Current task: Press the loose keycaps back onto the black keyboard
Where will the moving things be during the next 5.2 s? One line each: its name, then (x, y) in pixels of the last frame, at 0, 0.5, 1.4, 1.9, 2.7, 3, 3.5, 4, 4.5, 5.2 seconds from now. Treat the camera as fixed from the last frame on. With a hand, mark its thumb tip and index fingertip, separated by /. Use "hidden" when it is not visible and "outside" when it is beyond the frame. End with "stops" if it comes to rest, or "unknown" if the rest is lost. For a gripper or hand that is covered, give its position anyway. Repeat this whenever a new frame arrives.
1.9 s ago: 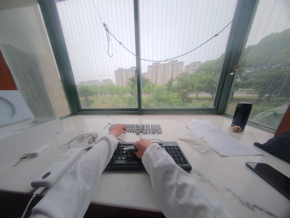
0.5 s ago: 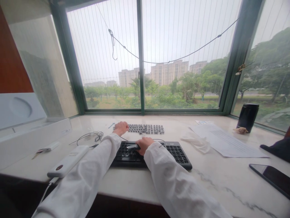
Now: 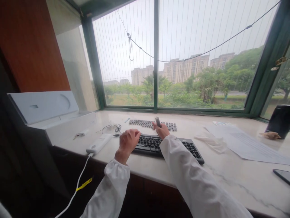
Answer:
dark grey keycap puller: (158, 122) (160, 122) (150, 126) (148, 127) (144, 128) (142, 132) (142, 132) (142, 134) (141, 138) (145, 138)
small black keycap: hidden hidden hidden hidden hidden hidden hidden (136, 141) (135, 141) (132, 137)
left hand: (140, 133)/(138, 134) (141, 147)/(142, 144) (141, 148)/(142, 145) (142, 149)/(142, 145) (140, 147)/(141, 146) (140, 148)/(141, 146) (141, 148)/(141, 145) (138, 145)/(137, 142) (136, 144)/(136, 143) (135, 137)/(134, 135)
right hand: (152, 122)/(155, 130) (151, 123)/(157, 129) (144, 125)/(148, 132) unknown

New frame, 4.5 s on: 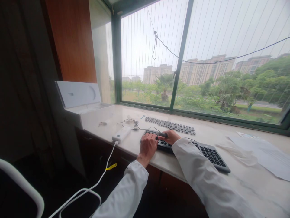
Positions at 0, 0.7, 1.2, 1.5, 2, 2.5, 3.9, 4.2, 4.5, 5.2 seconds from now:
dark grey keycap puller: (162, 135) (164, 136) (160, 138) (159, 138) (159, 138) (159, 138) (177, 123) (170, 126) stops
small black keycap: (157, 137) (153, 133) hidden hidden hidden hidden hidden hidden hidden hidden
left hand: (158, 140)/(157, 139) (156, 133)/(155, 132) (157, 123)/(156, 123) (158, 124)/(158, 123) (158, 124)/(158, 123) (158, 124)/(158, 123) (158, 139)/(159, 138) (157, 142)/(160, 140) stops
right hand: (158, 138)/(165, 140) (167, 138)/(167, 139) (165, 139)/(165, 139) (164, 140)/(164, 138) (164, 140)/(164, 138) (165, 139)/(165, 139) (169, 121)/(172, 128) (162, 123)/(165, 130) (162, 124)/(165, 130) (160, 125)/(164, 131)

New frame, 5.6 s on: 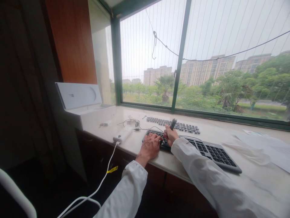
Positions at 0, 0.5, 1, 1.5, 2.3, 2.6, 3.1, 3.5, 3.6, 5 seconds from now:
dark grey keycap puller: (173, 125) (171, 124) (167, 124) (163, 125) (167, 126) (163, 126) (160, 131) (160, 133) stops
left hand: (159, 142)/(163, 141) (159, 142)/(163, 141) (160, 142)/(162, 141) (161, 143)/(161, 141) (162, 143)/(161, 141) (158, 136)/(157, 134) (158, 137)/(156, 135) (155, 137)/(153, 134) (154, 133)/(153, 131) (156, 124)/(156, 122)
right hand: (165, 125)/(168, 129) (164, 124)/(167, 129) (160, 124)/(164, 130) (159, 125)/(160, 132) (162, 124)/(163, 132) (160, 127)/(164, 132) (157, 135)/(159, 137) (163, 135)/(163, 135) stops

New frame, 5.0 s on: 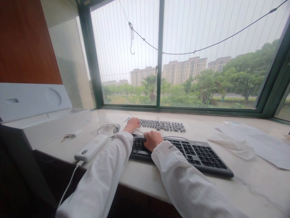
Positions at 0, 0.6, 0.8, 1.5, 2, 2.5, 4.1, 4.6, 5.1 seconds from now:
dark grey keycap puller: (141, 140) (141, 140) (141, 140) (140, 140) (140, 141) (140, 140) (157, 122) (149, 126) (151, 127)
left hand: (139, 127)/(139, 125) (139, 125)/(140, 125) (139, 125)/(141, 125) (139, 125)/(140, 125) (140, 125)/(140, 125) (140, 125)/(140, 125) (137, 146)/(138, 145) (141, 153)/(141, 148) (141, 152)/(140, 148)
right hand: (146, 141)/(146, 140) (146, 141)/(146, 140) (146, 141)/(146, 140) (145, 141)/(145, 140) (145, 141)/(145, 140) (145, 141)/(145, 140) (149, 120)/(149, 129) (141, 124)/(145, 133) (143, 124)/(144, 132)

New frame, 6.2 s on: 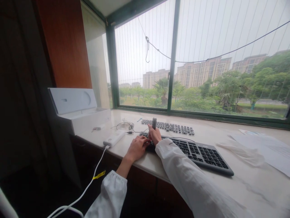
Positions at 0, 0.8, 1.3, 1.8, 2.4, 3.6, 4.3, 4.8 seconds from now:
dark grey keycap puller: (154, 124) (147, 131) (144, 133) (137, 141) (147, 135) hidden (148, 132) (148, 133)
right hand: (148, 124)/(150, 132) (143, 131)/(145, 136) (142, 135)/(143, 139) (137, 141)/(137, 143) (146, 139)/(151, 142) unknown

